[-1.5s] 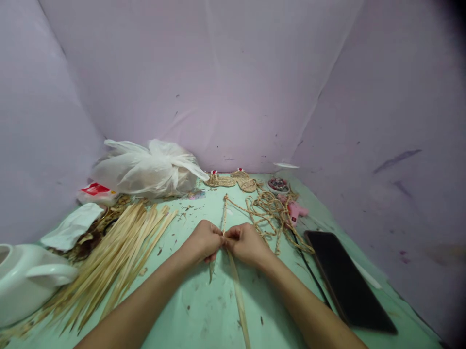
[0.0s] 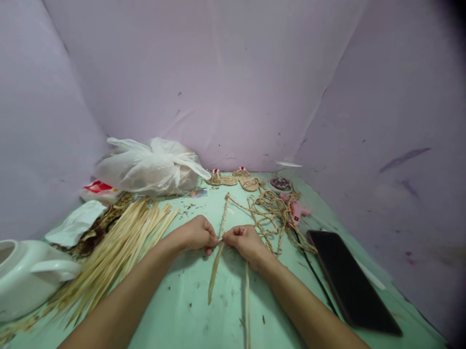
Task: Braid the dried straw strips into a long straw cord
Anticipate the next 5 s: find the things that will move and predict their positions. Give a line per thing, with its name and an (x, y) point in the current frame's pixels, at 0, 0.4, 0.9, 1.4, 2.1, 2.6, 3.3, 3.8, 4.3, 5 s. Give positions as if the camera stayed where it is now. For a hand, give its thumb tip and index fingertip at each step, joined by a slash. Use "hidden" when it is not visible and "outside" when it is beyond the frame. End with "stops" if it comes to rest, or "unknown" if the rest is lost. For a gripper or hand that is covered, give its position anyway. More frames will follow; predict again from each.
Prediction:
dried straw strip: hidden hidden (157, 244) (179, 271) (172, 272) (219, 296) (250, 295) (260, 290) (265, 299) (261, 287)
left hand: (217, 242)/(215, 248) (170, 212)/(166, 214) (174, 213)/(173, 214) (200, 248)/(203, 252) (214, 245)/(214, 238) (221, 246)/(217, 249) (228, 245)/(219, 243) (221, 242)/(218, 244) stops
right hand: (225, 240)/(226, 244) (224, 240)/(228, 246) (223, 240)/(228, 246) (225, 241)/(226, 246) (224, 240)/(224, 244) (223, 238)/(222, 244) (226, 238)/(226, 242) (226, 238)/(225, 242) (232, 244)/(231, 250) (234, 226)/(232, 231)

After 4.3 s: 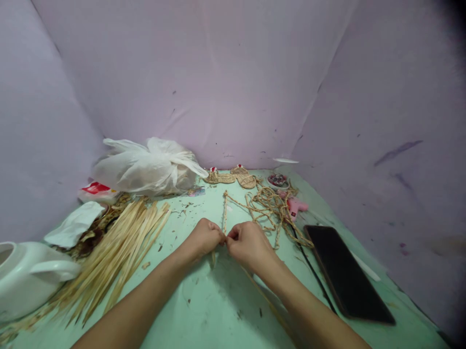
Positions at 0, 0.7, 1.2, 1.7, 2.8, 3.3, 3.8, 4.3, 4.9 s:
dried straw strip: (262, 293) (258, 281) hidden hidden hidden hidden hidden hidden hidden
left hand: (220, 242)/(218, 242) (220, 239)/(218, 242) (213, 244)/(214, 247) (226, 251)/(220, 251) (221, 247)/(222, 251) (222, 248)/(217, 248) (221, 247)/(219, 250) (217, 247)/(209, 249) (224, 250)/(219, 255)
right hand: (230, 241)/(229, 247) (231, 223)/(229, 228) (225, 241)/(223, 248) (224, 239)/(221, 241) (236, 247)/(236, 251) (225, 264)/(221, 264) (226, 239)/(222, 244) (224, 243)/(222, 245) (226, 245)/(225, 247)

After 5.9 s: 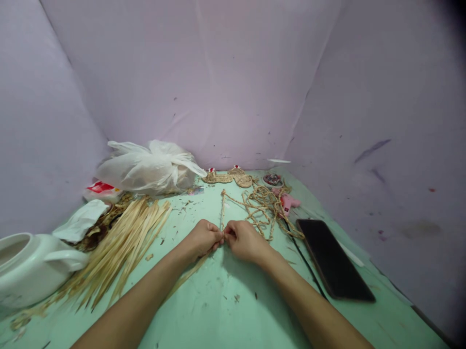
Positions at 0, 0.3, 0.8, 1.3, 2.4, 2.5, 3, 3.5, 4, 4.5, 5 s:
dried straw strip: hidden hidden hidden (175, 224) (252, 254) (253, 254) (249, 246) (251, 259) (251, 252) hidden hidden
right hand: (229, 237)/(225, 240) (252, 242)/(249, 247) (176, 210)/(179, 213) (177, 192)/(178, 192) (230, 237)/(226, 241) (230, 237)/(226, 242) (232, 234)/(229, 235) (228, 236)/(226, 238) (225, 236)/(223, 238) (230, 239)/(226, 240) (227, 246)/(224, 253)

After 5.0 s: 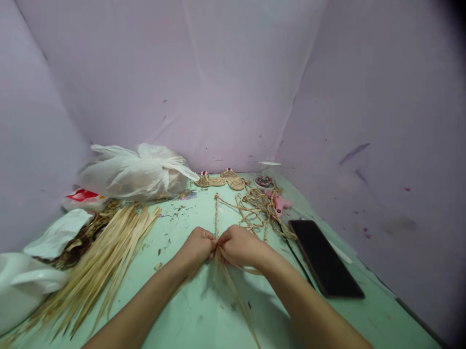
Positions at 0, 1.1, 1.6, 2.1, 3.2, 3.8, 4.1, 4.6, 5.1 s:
left hand: (215, 249)/(213, 256) (220, 241)/(211, 253) (209, 244)/(206, 254) unknown
right hand: (222, 253)/(219, 260) (213, 243)/(221, 245) (212, 243)/(219, 254) (217, 245)/(213, 245) (217, 245)/(219, 253) (220, 244)/(223, 248) (222, 243)/(224, 248) (225, 241)/(225, 248) (223, 243)/(226, 245)

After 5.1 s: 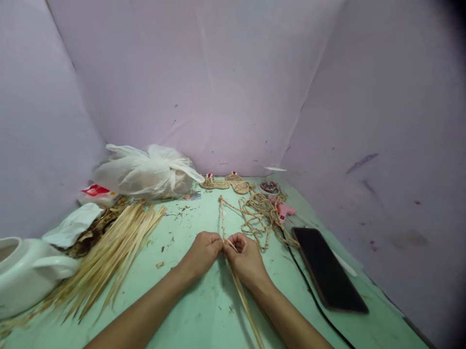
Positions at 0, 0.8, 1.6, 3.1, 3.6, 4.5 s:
right hand: (224, 243)/(227, 246) (230, 255)/(226, 260) (230, 267)/(230, 268) (220, 246)/(222, 251) (222, 252)/(222, 259) (223, 256)/(225, 264)

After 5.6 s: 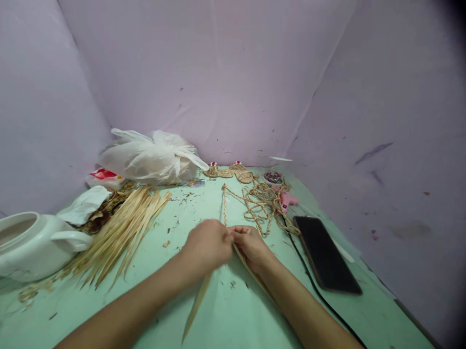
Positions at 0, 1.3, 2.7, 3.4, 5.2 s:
right hand: (223, 235)/(226, 239) (224, 268)/(221, 262) (224, 239)/(226, 242) (230, 243)/(226, 248) (221, 242)/(225, 248)

